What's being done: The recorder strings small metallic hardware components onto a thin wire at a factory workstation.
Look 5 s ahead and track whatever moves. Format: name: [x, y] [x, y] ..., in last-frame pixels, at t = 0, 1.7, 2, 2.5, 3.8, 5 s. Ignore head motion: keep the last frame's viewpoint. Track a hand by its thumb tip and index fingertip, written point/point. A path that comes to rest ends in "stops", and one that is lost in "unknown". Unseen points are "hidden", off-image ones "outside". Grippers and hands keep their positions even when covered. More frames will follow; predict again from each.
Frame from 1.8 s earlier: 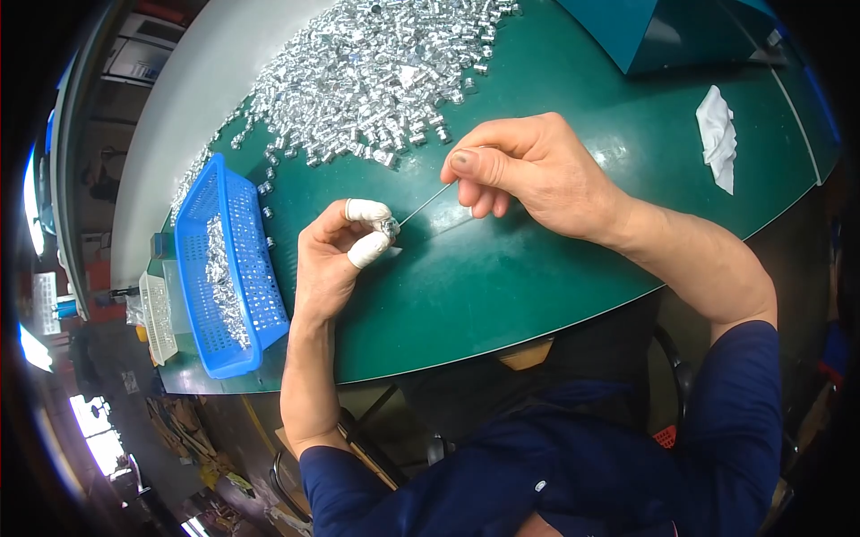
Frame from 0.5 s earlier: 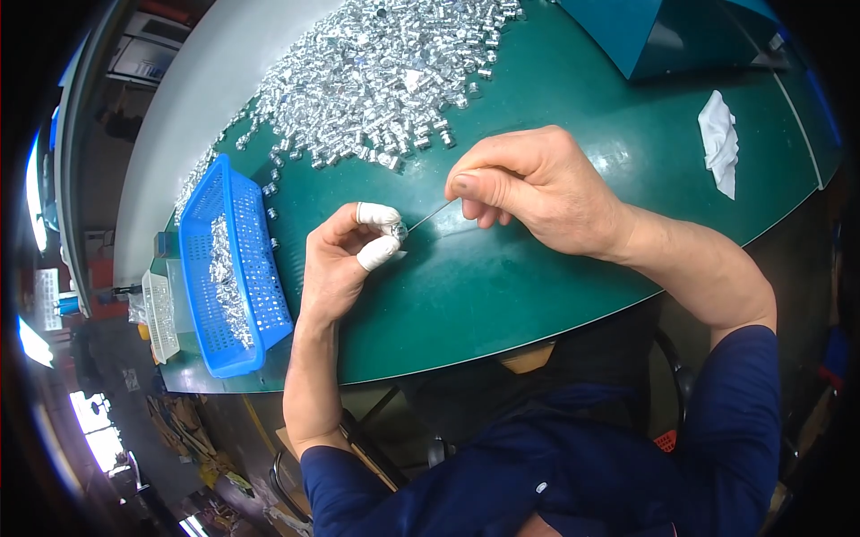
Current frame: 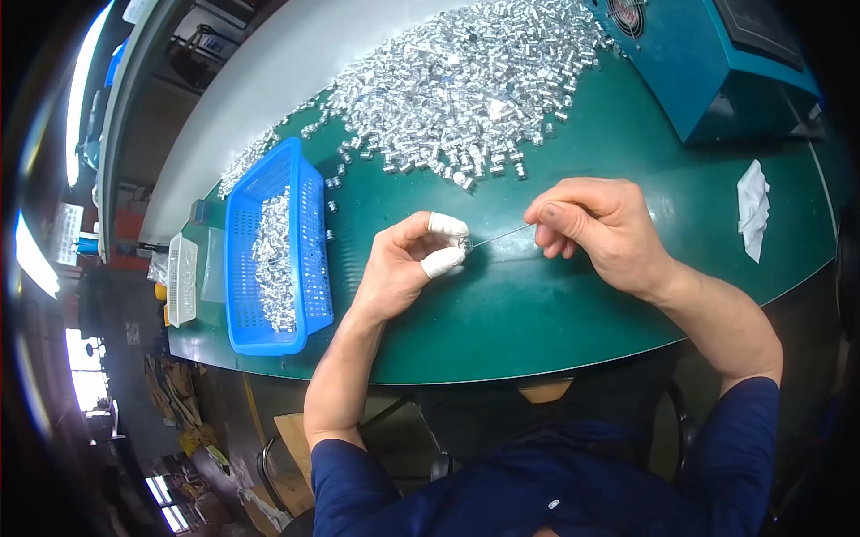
thin metal wire: [508, 234] [496, 241] [494, 241] [492, 244] [492, 246] [487, 234]
small silver metal component: [464, 244] [446, 233] [445, 233] [452, 238] [441, 229] [431, 219]
left hand: [461, 255]/[461, 231] [440, 240]/[443, 218] [440, 239]/[444, 219] [445, 241]/[449, 224] [436, 240]/[440, 217] [427, 232]/[429, 201]
right hand: [546, 206]/[530, 223] [528, 268]/[524, 243] [526, 270]/[521, 245] [520, 273]/[517, 248] [524, 272]/[523, 255] [526, 259]/[518, 244]

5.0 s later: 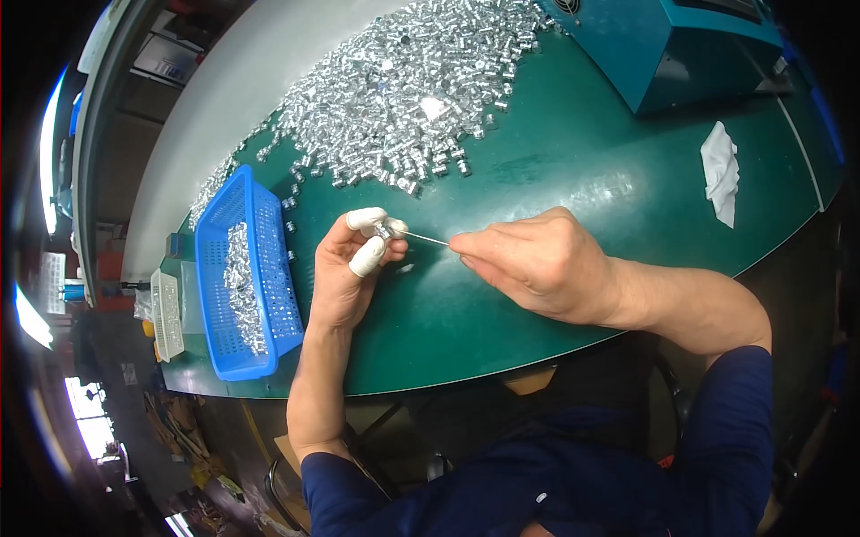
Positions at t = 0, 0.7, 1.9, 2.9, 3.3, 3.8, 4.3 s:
thin metal wire: [433, 240] [436, 234] [438, 244] [444, 248] [446, 245] stops
small silver metal component: [383, 231] [379, 224] [393, 232] [407, 239] [408, 244] stops
left hand: [380, 244]/[379, 213] [377, 239]/[379, 207] [397, 244]/[395, 214] [409, 247]/[409, 225] [409, 250]/[411, 233] [414, 257]/[412, 238] [417, 258]/[411, 241]
right hand: [477, 260]/[464, 246] [472, 239]/[456, 231] [475, 254]/[472, 261] [477, 259]/[470, 255] [479, 254]/[470, 247] [493, 250]/[483, 245] [494, 250]/[487, 250]

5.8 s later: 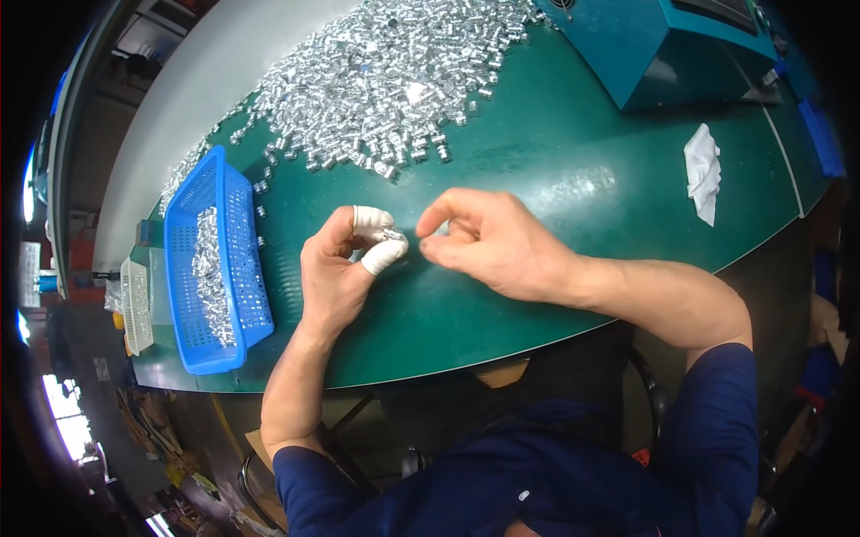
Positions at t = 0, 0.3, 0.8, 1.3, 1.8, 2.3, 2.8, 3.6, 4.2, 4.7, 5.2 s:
thin metal wire: hidden [436, 219] [438, 213] [428, 215] [422, 225] [424, 223] [421, 224] [420, 217] [416, 213] hidden hidden
small silver metal component: [394, 235] [415, 253] [415, 243] [414, 240] [423, 241] [425, 239] [426, 239] [410, 231] [414, 236] [422, 243] [416, 238]
left hand: [401, 244]/[385, 225] [432, 269]/[405, 249] [416, 254]/[410, 232] [416, 254]/[409, 230] [425, 256]/[412, 238] [424, 253]/[409, 236] [427, 253]/[411, 239] [414, 244]/[398, 233] [418, 249]/[403, 237] [423, 253]/[409, 240] [417, 254]/[415, 243]
right hand: [436, 244]/[434, 235] [425, 255]/[424, 251] [430, 248]/[424, 243] [427, 252]/[430, 247] [437, 244]/[444, 249] [443, 240]/[448, 243] [441, 240]/[450, 242] [431, 232]/[436, 234] [434, 239]/[432, 238] [435, 238]/[440, 240] [434, 243]/[440, 236]

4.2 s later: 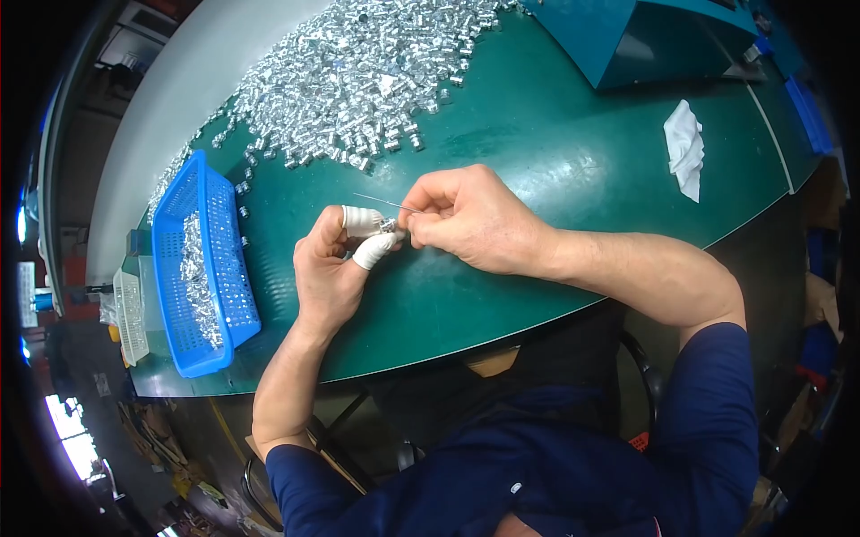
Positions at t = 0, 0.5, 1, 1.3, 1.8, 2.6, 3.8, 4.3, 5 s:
small silver metal component: [390, 226] [398, 232] [392, 228] [388, 225] [382, 220] [357, 208] [353, 204] [366, 210] [389, 224]
left hand: [394, 238]/[379, 227] [401, 242]/[386, 230] [394, 244]/[391, 233] [389, 244]/[384, 234] [381, 232]/[371, 219] [360, 217]/[349, 207] [356, 212]/[345, 203] [365, 220]/[357, 209] [393, 237]/[382, 222]
right hand: [409, 227]/[408, 227] [410, 226]/[416, 228] [410, 231]/[416, 224] [399, 239]/[410, 229] [409, 212]/[417, 218] [419, 213]/[417, 212] [408, 210]/[406, 210] [403, 211]/[395, 210] [402, 221]/[413, 229]

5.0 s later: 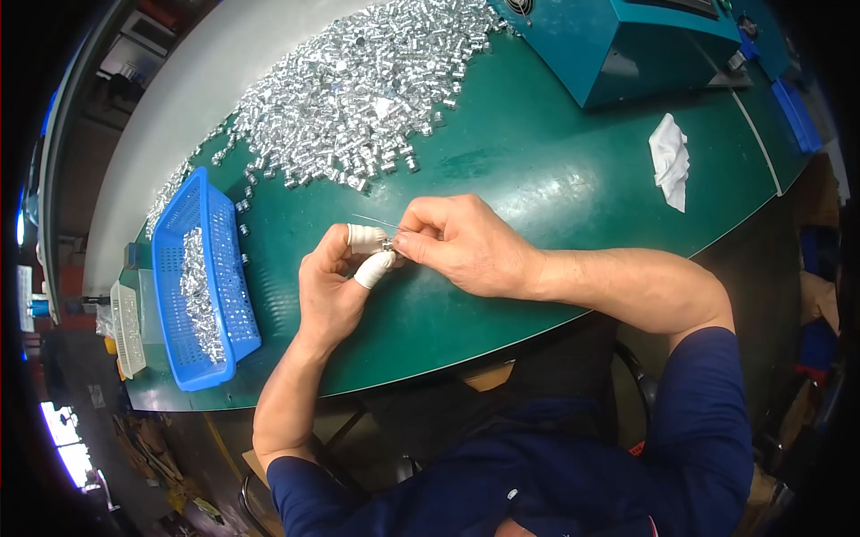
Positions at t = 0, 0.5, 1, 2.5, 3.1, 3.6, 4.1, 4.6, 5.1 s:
thin metal wire: [384, 223] [394, 212] [435, 384] [404, 229] [404, 231] [405, 246] [415, 243] [421, 250] [420, 235]
small silver metal component: [387, 244] [386, 243] [342, 220] [361, 234] [375, 236] [392, 249] [405, 244] [415, 255] [404, 238]
left hand: [391, 256]/[380, 242] [386, 254]/[380, 235] [344, 230]/[339, 210] [356, 241]/[365, 215] [374, 247]/[376, 220] [387, 257]/[391, 242] [395, 253]/[399, 238] [407, 258]/[408, 245] [391, 244]/[396, 229]
right hand: [400, 241]/[410, 249] [402, 230]/[414, 245] [446, 373]/[457, 367] [421, 232]/[413, 224] [420, 234]/[416, 226] [425, 249]/[421, 249] [426, 244]/[432, 252] [427, 251]/[434, 255] [419, 243]/[413, 229]

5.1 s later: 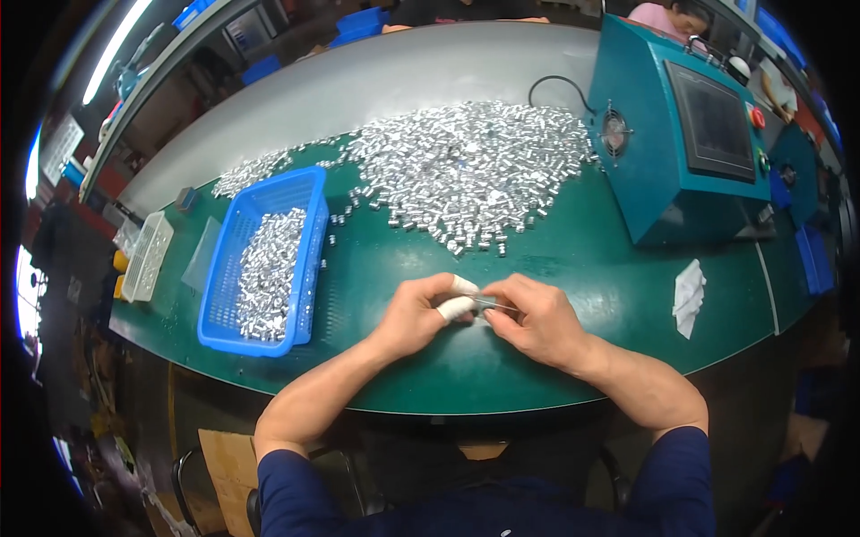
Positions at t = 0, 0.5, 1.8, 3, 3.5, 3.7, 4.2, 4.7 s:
thin metal wire: [497, 305] [479, 290] [478, 289] [484, 292] [482, 285] [482, 285] [482, 284] [469, 283]
small silver metal component: [478, 303] [451, 295] [449, 294] [456, 289] [456, 284] [450, 282] [451, 285] [442, 280]
left hand: [468, 304]/[474, 294] [444, 299]/[448, 290] [444, 295]/[445, 285] [449, 291]/[454, 282] [448, 290]/[450, 276] [446, 287]/[450, 278] [446, 289]/[451, 276] [445, 285]/[447, 269]
right hand: [494, 310]/[494, 298] [495, 287]/[490, 299] [499, 293]/[496, 298] [504, 286]/[499, 300] [498, 299]/[493, 294] [504, 291]/[501, 272] [503, 285]/[497, 286] [495, 281]/[489, 295]

